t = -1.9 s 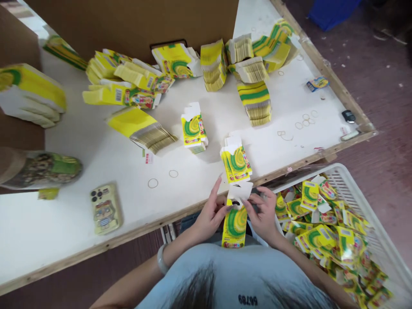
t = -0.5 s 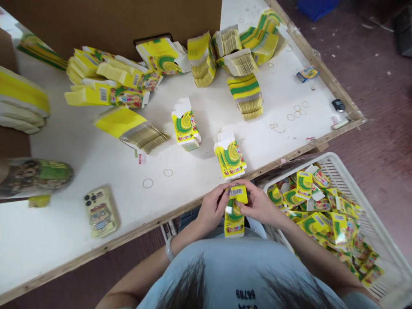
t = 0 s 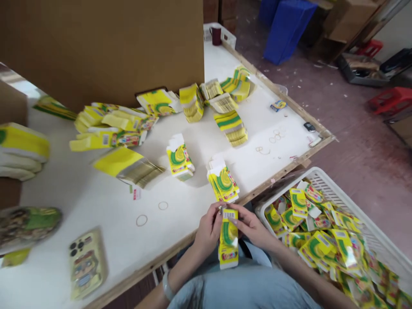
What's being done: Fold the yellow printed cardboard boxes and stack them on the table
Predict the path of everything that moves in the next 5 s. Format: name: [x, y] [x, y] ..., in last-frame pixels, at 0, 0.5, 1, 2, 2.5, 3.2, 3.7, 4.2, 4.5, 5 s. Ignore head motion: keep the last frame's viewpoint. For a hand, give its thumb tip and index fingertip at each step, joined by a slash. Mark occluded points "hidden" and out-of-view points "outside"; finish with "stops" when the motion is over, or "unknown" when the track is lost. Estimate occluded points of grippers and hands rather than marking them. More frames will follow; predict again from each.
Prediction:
yellow printed cardboard box: [229, 239] [229, 234] [230, 229] hidden hidden hidden hidden hidden hidden hidden
left hand: [222, 210]/[227, 206] [220, 209]/[226, 205] [221, 207]/[225, 201] [221, 198]/[219, 194] [226, 193]/[223, 191] [228, 192]/[228, 192] [224, 196]/[223, 195] [199, 192]/[206, 190] [215, 192]/[219, 192] [218, 191]/[223, 190]
right hand: [231, 220]/[224, 206] [228, 216]/[222, 207] [230, 213]/[225, 203] [292, 186]/[311, 182] [316, 185]/[334, 186] [361, 238]/[387, 251] [346, 212]/[360, 209] [235, 170]/[242, 166] [226, 181]/[236, 184] [227, 179]/[233, 187]

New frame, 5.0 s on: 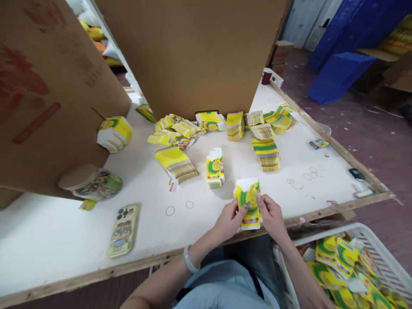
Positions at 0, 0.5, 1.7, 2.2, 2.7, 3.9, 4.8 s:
yellow printed cardboard box: [248, 203] [252, 205] [247, 263] [247, 267] [246, 263] hidden hidden
yellow printed cardboard box: hidden hidden [253, 201] [253, 201] [253, 201] [261, 196] [261, 215]
left hand: [247, 205]/[249, 207] [251, 219]/[251, 219] [242, 248]/[244, 238] [241, 242]/[250, 240] [240, 243]/[245, 228] [233, 211]/[230, 204] [255, 239]/[256, 206]
right hand: [258, 197]/[260, 208] [258, 198]/[255, 196] [255, 245]/[250, 244] [251, 274]/[248, 250] [252, 262]/[243, 240] [262, 196]/[272, 210] [258, 219]/[245, 208]

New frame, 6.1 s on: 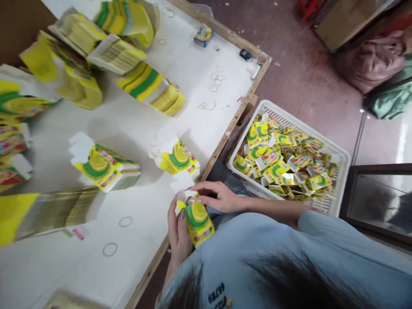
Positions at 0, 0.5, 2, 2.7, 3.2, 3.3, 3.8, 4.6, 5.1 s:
yellow printed cardboard box: [196, 219] [201, 229] [204, 214] hidden hidden hidden hidden hidden hidden
yellow printed cardboard box: [180, 159] [180, 159] [180, 159] [180, 159] [180, 159] [180, 159] [180, 159] [180, 159] [178, 169]
left hand: [183, 212]/[177, 200] [175, 225]/[182, 199] [177, 208]/[178, 187] [78, 221]/[118, 187] [113, 208]/[129, 187] [98, 211]/[118, 188] [114, 208]/[123, 188] [157, 194]/[153, 180] [181, 186]/[173, 170]
right hand: [194, 202]/[188, 196] [202, 231]/[191, 215] [207, 194]/[199, 188] [198, 109]/[171, 118] [174, 154]/[174, 159] [174, 152]/[173, 157] [173, 153]/[175, 156] [177, 160]/[183, 158] [172, 164]/[189, 162]

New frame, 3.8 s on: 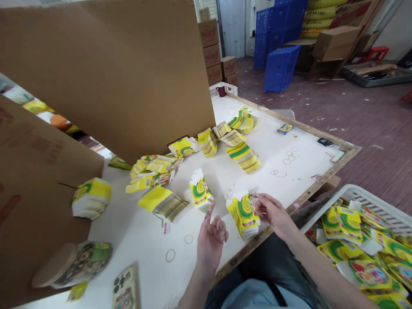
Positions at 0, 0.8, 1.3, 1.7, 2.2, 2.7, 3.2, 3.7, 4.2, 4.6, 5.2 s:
yellow printed cardboard box: [245, 214] [245, 214] [246, 211] [250, 216] [250, 223] [243, 224] [243, 234] [250, 271] [258, 287] [260, 292] [260, 285]
left hand: [212, 213]/[215, 204] [231, 222]/[232, 209] [244, 229]/[242, 210] [243, 222]/[242, 216] [252, 240]/[251, 237] [251, 242]/[240, 214] [239, 230]/[245, 221] [240, 255]/[231, 230] [247, 267]/[250, 264] [247, 263]/[255, 254] [245, 260]/[243, 240]
right hand: [256, 196]/[253, 199] [249, 203]/[254, 204] [245, 204]/[258, 210] [255, 205]/[261, 215] [251, 214]/[250, 209] [246, 217]/[241, 212] [244, 214]/[248, 216] [253, 246]/[249, 236] [258, 256]/[256, 266] [261, 299]/[252, 264] [260, 278]/[248, 259]

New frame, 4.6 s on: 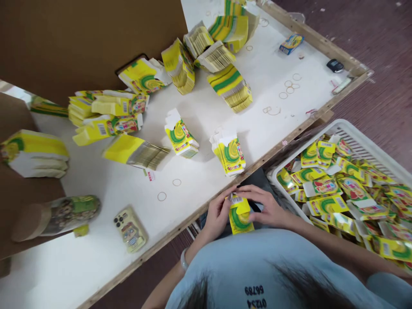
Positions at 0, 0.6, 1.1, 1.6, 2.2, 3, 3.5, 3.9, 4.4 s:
yellow printed cardboard box: [230, 154] [230, 154] [230, 154] [231, 141] [247, 167] [234, 182] [239, 201] [242, 208] [247, 210]
left hand: [229, 198]/[237, 189] [228, 195]/[226, 179] [240, 128]/[231, 110] [223, 114]/[223, 107] [244, 187]/[244, 165] [237, 187]/[236, 176] [233, 193]/[236, 187] [233, 201]/[235, 187] [237, 201]/[243, 190]
right hand: [241, 219]/[234, 196] [241, 207]/[231, 194] [337, 169]/[345, 159] [233, 141]/[239, 125] [250, 165]/[241, 156] [241, 172]/[233, 168] [241, 187]/[242, 174] [245, 193]/[241, 191] [249, 211]/[244, 194]

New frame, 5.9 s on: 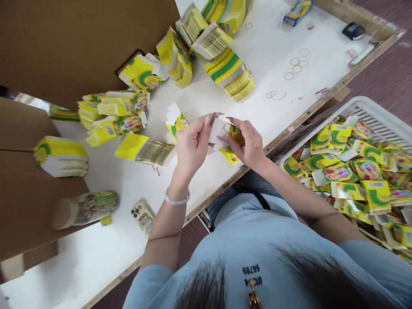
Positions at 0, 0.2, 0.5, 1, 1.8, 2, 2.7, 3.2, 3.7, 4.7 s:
yellow printed cardboard box: [230, 135] [244, 139] [248, 149] [241, 173] [251, 197] [252, 197] [252, 197] [254, 200] hidden hidden
yellow printed cardboard box: hidden [232, 143] [232, 143] [232, 143] [232, 143] [232, 143] [232, 143] [232, 143] [231, 138] [245, 161]
left hand: [209, 124]/[218, 113] [232, 166]/[217, 120] [247, 175]/[245, 144] [233, 175]/[233, 163] [236, 185]/[247, 175] [241, 184]/[247, 176] [242, 185]/[248, 179] [242, 179]/[249, 169] [227, 114]/[224, 113] [243, 174]/[245, 157]
right hand: [224, 138]/[226, 120] [240, 142]/[235, 128] [246, 148]/[234, 143] [245, 168]/[247, 159] [252, 200]/[244, 185] [251, 193]/[246, 174] [252, 199]/[244, 178] [256, 188]/[251, 180] [297, 158]/[305, 142] [255, 152]/[247, 149]

